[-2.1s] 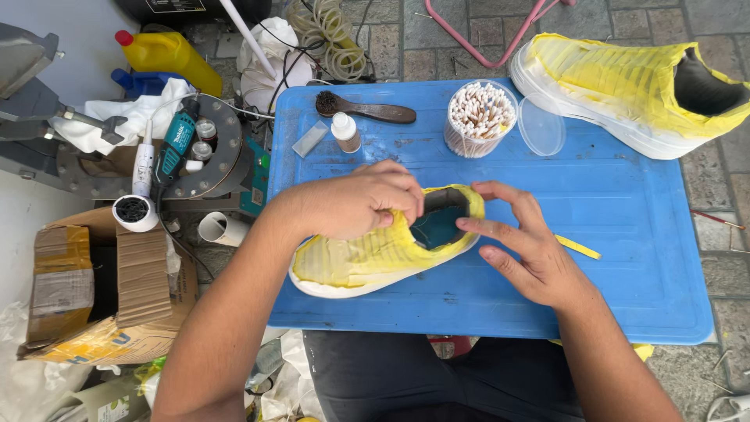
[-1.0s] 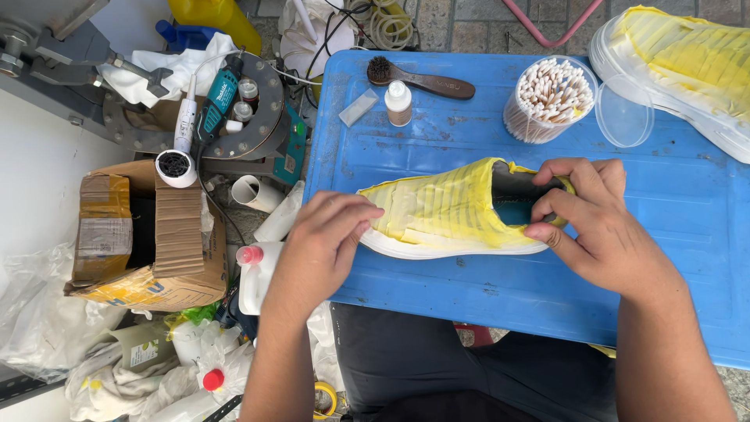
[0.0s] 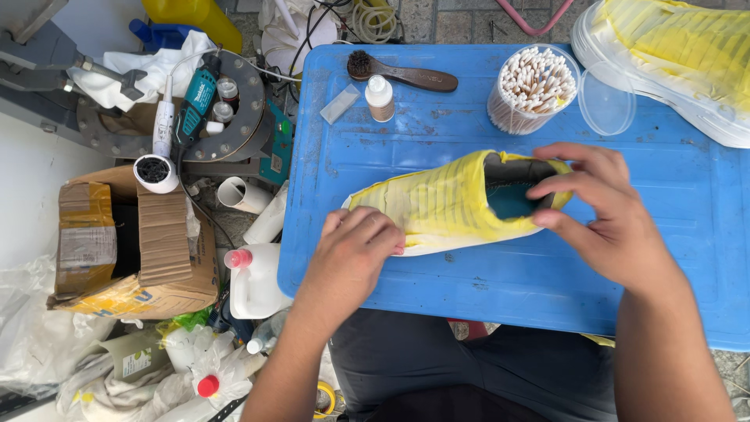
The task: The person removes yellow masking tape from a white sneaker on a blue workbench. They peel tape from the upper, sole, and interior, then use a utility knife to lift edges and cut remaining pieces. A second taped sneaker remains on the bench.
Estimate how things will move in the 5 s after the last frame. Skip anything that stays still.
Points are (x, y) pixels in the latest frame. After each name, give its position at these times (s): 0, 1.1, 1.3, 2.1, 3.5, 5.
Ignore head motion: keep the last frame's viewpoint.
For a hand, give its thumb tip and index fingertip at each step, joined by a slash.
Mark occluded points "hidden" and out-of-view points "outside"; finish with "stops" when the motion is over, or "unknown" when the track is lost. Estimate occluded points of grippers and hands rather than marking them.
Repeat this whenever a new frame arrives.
black and grey sneaker with white sole and yellow tape: (455, 205) (472, 205) (476, 204) (469, 207) (466, 205) (458, 218)
yellow utility knife: hidden (607, 253) (474, 291) (427, 267) (421, 264) (628, 229)
yellow masking tape covering: (436, 202) (454, 205) (457, 203) (451, 208) (446, 205) (436, 218)
left hand: (392, 248)/(395, 247) (405, 256)/(401, 247) (407, 258)/(403, 250) (398, 266)/(394, 257) (398, 263)/(399, 255) (377, 287)/(367, 283)
right hand: (540, 217)/(543, 200) (615, 257)/(624, 251) (478, 305)/(481, 285) (427, 278)/(434, 270) (419, 276)/(426, 271) (631, 248)/(637, 246)

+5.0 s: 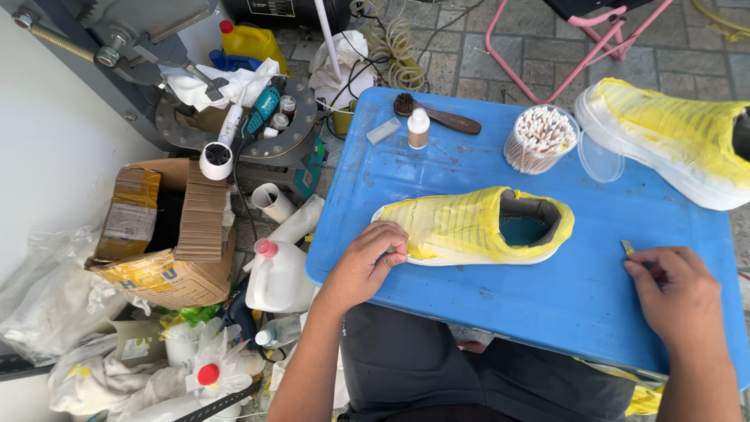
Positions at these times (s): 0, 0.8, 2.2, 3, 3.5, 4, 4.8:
black and grey sneaker with white sole and yellow tape: (475, 227) (483, 241) (496, 180) (499, 185) (500, 179) (505, 186) (512, 190)
yellow utility knife: (629, 250) (647, 207) stops
yellow masking tape covering: (455, 225) (463, 239) (483, 178) (486, 184) (490, 185) (487, 202) (497, 201)
blue plastic workbench top: (527, 232) (544, 229) (543, 180) stops
left hand: (406, 260)/(398, 253) (337, 194)/(342, 198) (426, 170)/(422, 163) (428, 182)/(425, 165) (431, 178)/(437, 166) (416, 215)/(417, 198) (448, 199)/(457, 193)
right hand: (631, 264)/(637, 263) (741, 262)/(729, 263) (543, 183)/(548, 173) (547, 186)/(551, 177) (551, 194)/(555, 179) (525, 216)/(541, 189) (524, 215)/(535, 194)

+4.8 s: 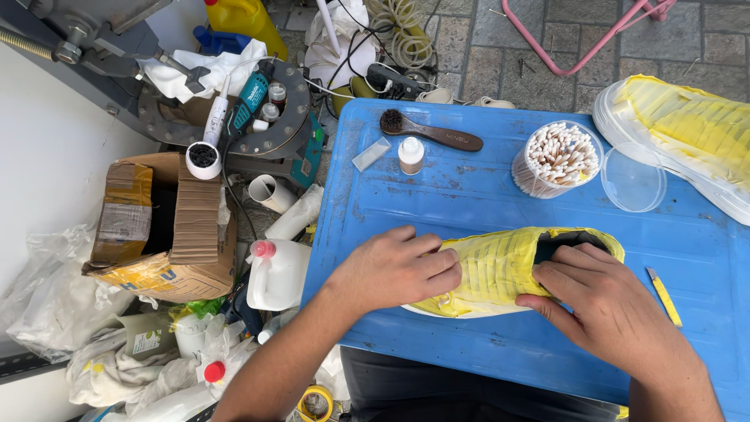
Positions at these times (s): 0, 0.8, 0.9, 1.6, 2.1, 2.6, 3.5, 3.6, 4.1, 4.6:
black and grey sneaker with white sole and yellow tape: (506, 272) (490, 289) (490, 292) (502, 271) (502, 257) (497, 254) stops
yellow masking tape covering: (492, 267) (480, 295) (484, 304) (508, 272) (511, 258) (508, 254) (488, 244) stops
left hand: (434, 273)/(443, 270) (418, 324)/(429, 321) (428, 339)/(438, 336) (504, 308)/(511, 265) (516, 296)/(522, 257) (515, 292)/(516, 254) (560, 304)/(578, 279) (554, 301)/(570, 279) (539, 300)/(556, 277) (529, 287)/(538, 273)
right hand: (519, 306)/(533, 280) (516, 296)/(513, 270) (511, 293)/(506, 266) (563, 342)/(549, 321) (572, 303)/(561, 293) (558, 310)/(556, 299) (587, 326)/(595, 309) (579, 322)/(589, 304) (570, 317)/(582, 303) (567, 319)/(578, 303)

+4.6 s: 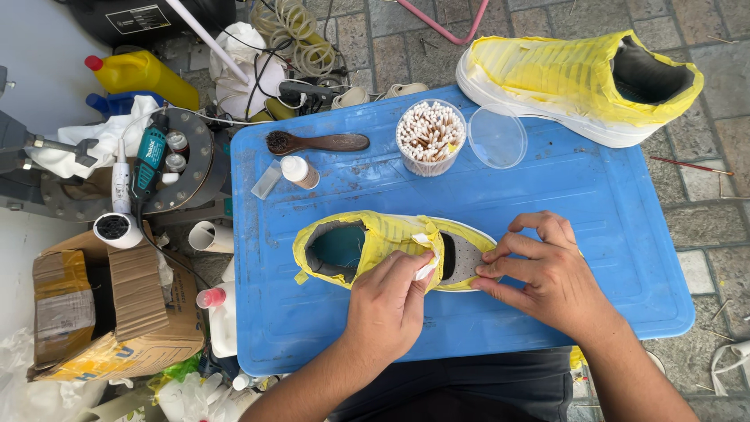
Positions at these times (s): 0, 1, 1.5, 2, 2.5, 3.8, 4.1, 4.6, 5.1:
yellow masking tape covering: (398, 238) (408, 233) (390, 236) (364, 245) (358, 254) (357, 246) (355, 246) stops
left hand: (428, 272)/(430, 258) (446, 265)/(427, 263) (412, 251)/(395, 263) (355, 236)/(355, 227) (393, 283)/(370, 250) (338, 235)/(359, 225) (340, 238)/(368, 226) (370, 271)/(360, 267) (359, 261)/(363, 255)
right hand: (480, 288)/(485, 271) (453, 279)/(454, 252) (455, 280)/(452, 251) (458, 281)/(455, 254) (451, 295)/(431, 264) (422, 290)/(425, 265) (421, 289)/(423, 267) (397, 285)/(405, 268) (400, 288)/(404, 269)

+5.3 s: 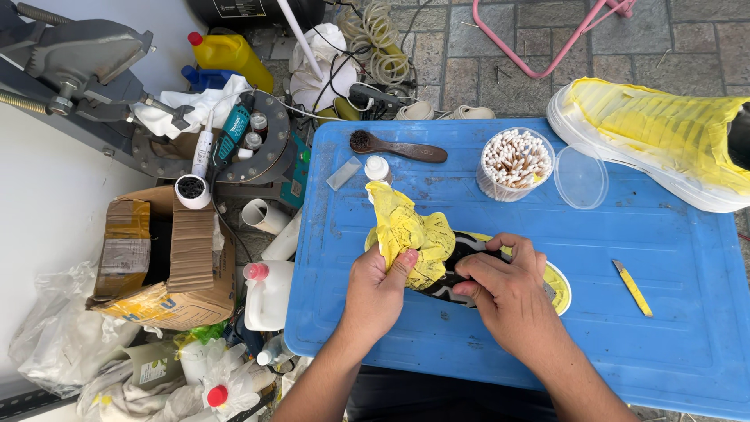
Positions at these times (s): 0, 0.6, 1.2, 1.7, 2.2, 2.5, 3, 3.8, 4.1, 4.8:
black and grey sneaker with white sole and yellow tape: (463, 267) (466, 265) (460, 270) (461, 267) (465, 254) (472, 259) (472, 275) (490, 275) (490, 280) (489, 300)
yellow masking tape covering: (411, 236) (417, 233) (424, 228) (419, 228) (413, 218) (416, 216) (421, 222) (446, 240) stops
left hand: (413, 252)/(420, 249) (431, 292)/(415, 250) (397, 261)/(398, 245) (405, 282)/(386, 243) (405, 270)/(383, 247) (394, 251)/(380, 248) (379, 235)/(365, 235) (398, 297)/(399, 266) (390, 257)/(384, 245) (413, 237)/(419, 207)
right hand: (455, 289)/(460, 273) (460, 285)/(466, 269) (459, 286)/(463, 269) (463, 284)/(467, 268) (476, 255)/(485, 241) (486, 242)/(493, 233) (491, 276)/(502, 266) (437, 335)/(444, 298) (429, 322)/(422, 302) (479, 385)/(465, 370)

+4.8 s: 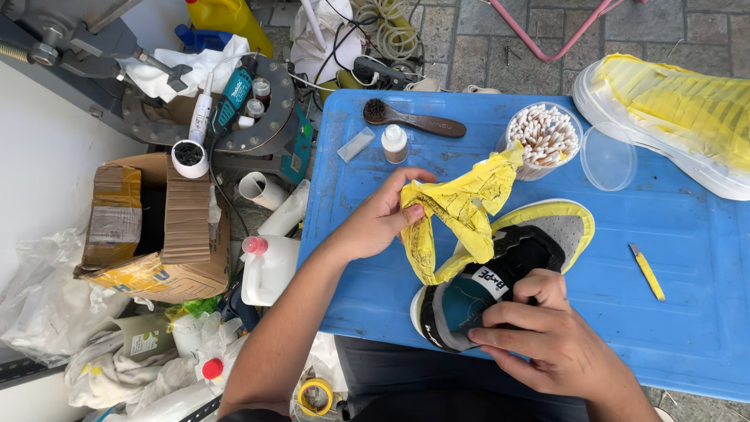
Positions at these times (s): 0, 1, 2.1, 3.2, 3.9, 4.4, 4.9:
black and grey sneaker with white sole and yellow tape: (502, 272) (542, 261) (569, 269) (567, 250) (582, 240) (570, 240) (565, 239)
yellow masking tape covering: (459, 209) (482, 226) (534, 265) (585, 349) (630, 288) (653, 252) (658, 239)
left hand: (424, 210)/(432, 181) (494, 321)/(489, 293) (544, 338)/(530, 312) (565, 308)/(573, 276) (587, 290)/(583, 261) (581, 287)/(572, 270) (581, 290)/(570, 274)
right hand: (488, 354)/(476, 338) (544, 370)/(551, 337) (623, 360)/(627, 339) (568, 352)/(602, 303) (608, 277)/(626, 263) (626, 267)/(628, 258) (640, 243)/(637, 236)

